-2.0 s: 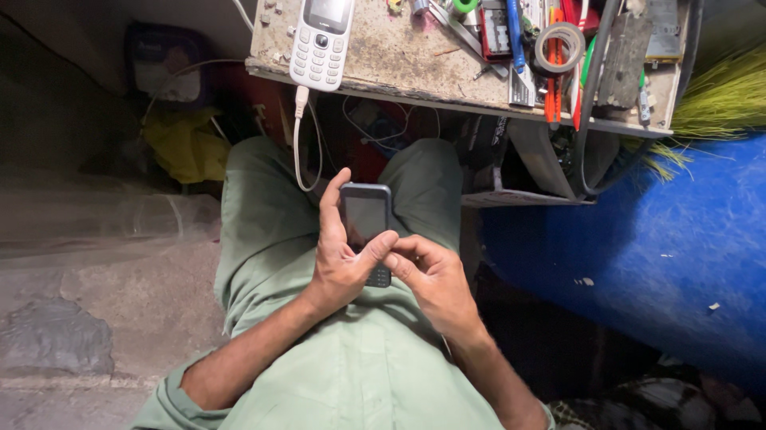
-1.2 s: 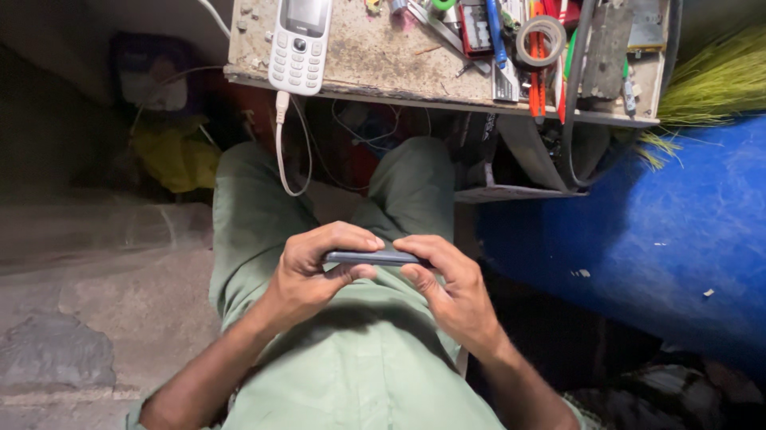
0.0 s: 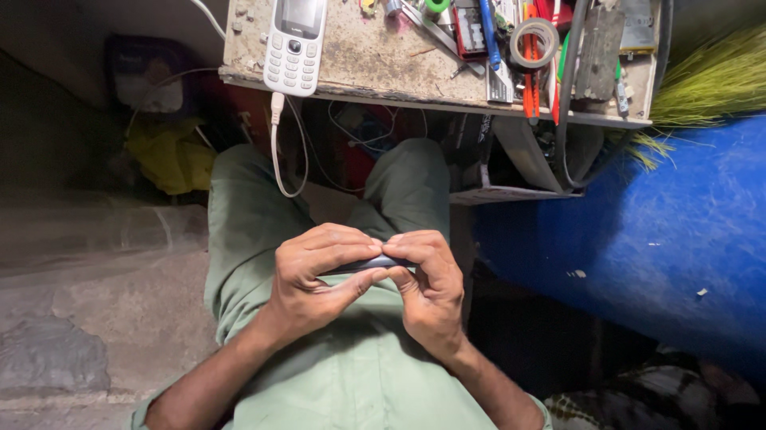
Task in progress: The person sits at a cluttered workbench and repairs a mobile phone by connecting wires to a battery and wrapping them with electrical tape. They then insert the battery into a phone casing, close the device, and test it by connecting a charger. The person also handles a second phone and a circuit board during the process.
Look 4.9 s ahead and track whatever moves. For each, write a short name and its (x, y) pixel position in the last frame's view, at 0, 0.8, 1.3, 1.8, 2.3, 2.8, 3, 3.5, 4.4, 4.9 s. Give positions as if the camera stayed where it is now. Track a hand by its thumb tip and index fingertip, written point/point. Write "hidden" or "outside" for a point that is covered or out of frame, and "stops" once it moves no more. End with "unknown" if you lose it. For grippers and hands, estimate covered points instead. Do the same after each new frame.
dark gray keypad phone: (369, 263) (367, 256) (367, 254) (367, 248) (384, 244) (382, 247) (380, 247) (384, 228) (389, 220) (387, 217)
left hand: (379, 277)/(374, 247) (374, 274)/(370, 244) (369, 271)/(368, 241) (347, 261)/(353, 235) (362, 265)/(362, 234) (356, 259)/(359, 236) (355, 259)/(358, 235) (371, 233)/(367, 181) stops
right hand: (383, 267)/(387, 250) (389, 271)/(392, 240) (406, 270)/(399, 238) (422, 269)/(423, 235) (442, 238)/(415, 230) (452, 235)/(413, 238) (451, 238)/(413, 238) (413, 262)/(397, 248) (409, 244)/(396, 244) (409, 240)/(394, 238)

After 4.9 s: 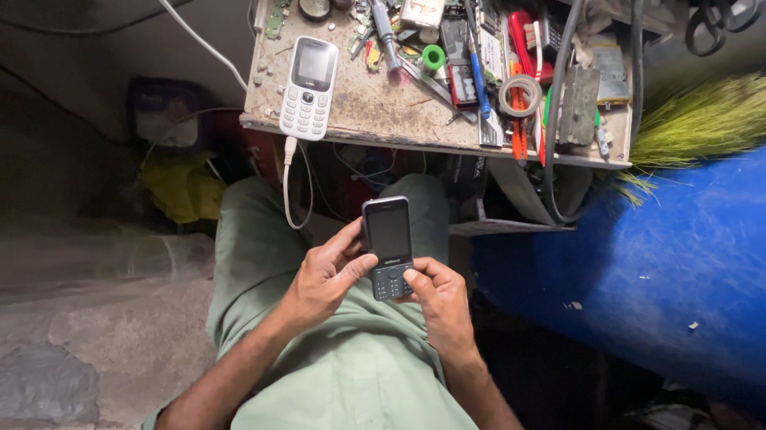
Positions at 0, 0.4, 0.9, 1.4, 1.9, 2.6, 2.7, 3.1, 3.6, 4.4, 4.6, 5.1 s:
dark gray keypad phone: (389, 248) (388, 248) (390, 245) (394, 221) (393, 217) (391, 211) (390, 210) (386, 208) (369, 214) (220, 215) (228, 215) (241, 213)
white charging cable: (286, 179) (286, 179) (286, 179) (286, 179) (286, 179) (286, 179) (286, 179) (286, 179) (286, 179) (289, 178) (317, 144) (329, 142)
left hand: (371, 260)/(372, 216) (371, 259)/(372, 215) (371, 256)/(372, 211) (376, 233)/(377, 187) (376, 230)/(376, 183) (373, 223)/(374, 178) (372, 222)/(372, 177) (369, 221)/(370, 177) (352, 218)/(381, 199) (179, 218)/(239, 189) (183, 215)/(248, 189) (197, 210)/(257, 189)
right hand: (409, 270)/(396, 268) (409, 269)/(395, 268) (409, 268)/(395, 268) (413, 247)/(401, 243) (412, 243)/(401, 238) (408, 239)/(397, 234) (407, 237)/(396, 232) (405, 235)/(394, 230) (392, 242)/(381, 240) (279, 139)/(305, 144) (304, 129)/(324, 131) (321, 124)/(340, 135)

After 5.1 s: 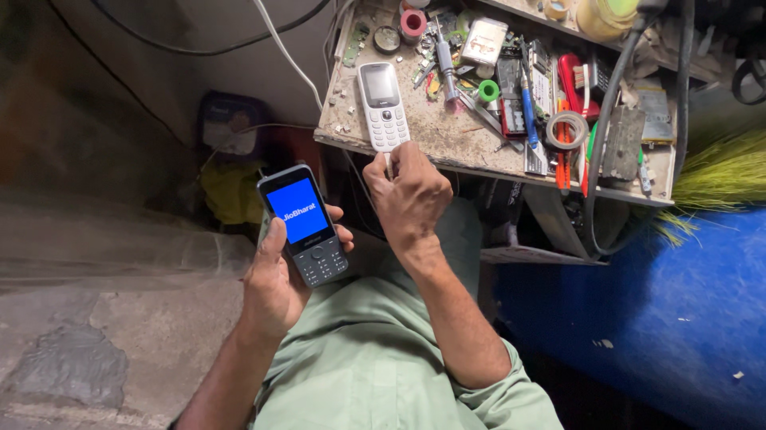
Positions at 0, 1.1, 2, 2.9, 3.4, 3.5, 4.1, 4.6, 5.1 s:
dark gray keypad phone: (304, 225) (298, 198) (291, 201) (277, 200) (275, 196) (275, 196) (285, 193) (323, 190) (367, 112)
white keypad phone: (384, 106) (384, 106) (384, 106) (384, 106) (384, 106) (384, 106) (384, 106) (379, 97) (465, 119)
white charging cable: (389, 170) (362, 244) (330, 242) (332, 249) (329, 249) (328, 249) (343, 281) (321, 285) (345, 207)
left hand: (269, 217)/(319, 205) (249, 192)/(303, 178) (237, 194)/(292, 181) (239, 197)/(292, 179) (250, 194)/(293, 182) (251, 193)/(296, 181) (253, 188)/(314, 177) (292, 159)/(333, 169) (366, 98)/(352, 56)
right hand: (380, 153)/(396, 165) (367, 250)/(361, 231) (338, 248)/(333, 248) (343, 246)/(334, 259) (337, 248)/(329, 261) (337, 249)/(329, 262) (346, 241)/(340, 244) (362, 136)/(403, 98) (463, 158)/(486, 129)

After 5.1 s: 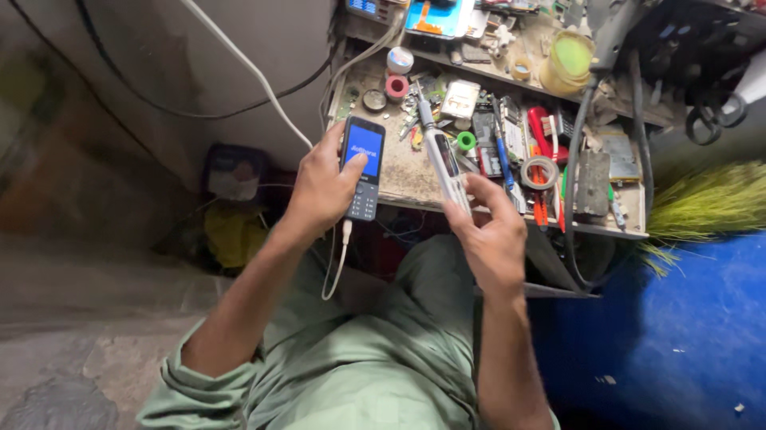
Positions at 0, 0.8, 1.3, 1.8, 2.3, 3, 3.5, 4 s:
white keypad phone: (448, 173) (433, 274) (412, 291) (420, 299) (422, 304) (424, 297) (442, 292) (473, 280)
white charging cable: (343, 253) (342, 233) stops
left hand: (360, 157)/(347, 122) (418, 279)/(409, 230) (404, 278)/(405, 245) (409, 282)/(416, 249) (411, 288)/(414, 257) (413, 281)/(416, 249) (392, 300)/(395, 273) (379, 322)/(383, 305)
right hand: (449, 206)/(468, 179) (438, 315)/(440, 266) (427, 311)/(412, 289) (447, 326)/(419, 293) (439, 318)/(415, 301) (437, 314)/(418, 299) (453, 309)/(437, 291) (481, 299)/(467, 280)

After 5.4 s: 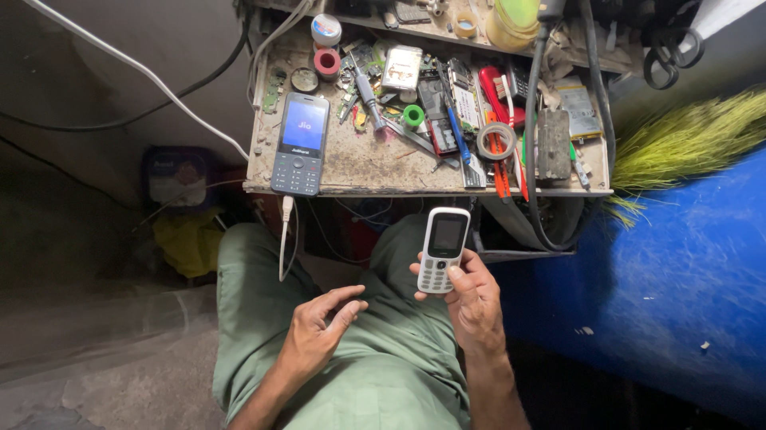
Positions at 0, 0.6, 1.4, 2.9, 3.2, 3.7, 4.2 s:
white keypad phone: (443, 251) (442, 250) (455, 248) (501, 290) (505, 280) (506, 273) (531, 265)
left hand: (356, 306)/(361, 288) (356, 305)/(360, 288) (357, 307)/(360, 289) (352, 379)/(341, 361) (379, 395)/(364, 379) (376, 397)/(362, 380) (340, 365)/(325, 361)
right hand: (455, 266)/(440, 246) (455, 267)/(439, 247) (463, 269)/(451, 247) (485, 318)/(488, 292) (486, 306)/(492, 282) (486, 300)/(493, 277) (505, 290)/(515, 257)

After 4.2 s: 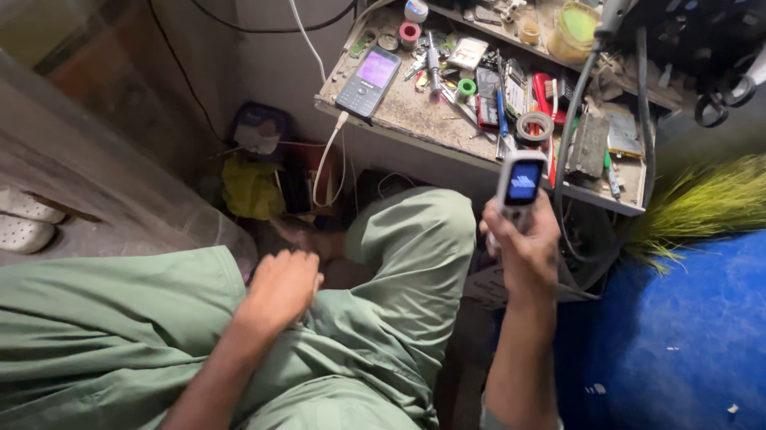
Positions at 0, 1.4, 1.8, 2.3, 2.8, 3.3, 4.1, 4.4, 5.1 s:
white keypad phone: (518, 197) (561, 161) (515, 177) (514, 217) (436, 135) (428, 100) (418, 87) stops
left hand: (321, 280)/(310, 273) (372, 274)/(361, 287) (366, 270)/(355, 284) (380, 301)/(361, 307) (390, 152)/(399, 149) (410, 108)/(424, 106) (404, 93)/(414, 86) stops
right hand: (489, 212)/(506, 193) (524, 179)/(552, 158) (481, 188)/(506, 182) (487, 227)/(502, 218) (426, 159)/(436, 136) (424, 125)/(432, 115) (421, 126)/(429, 113) stops

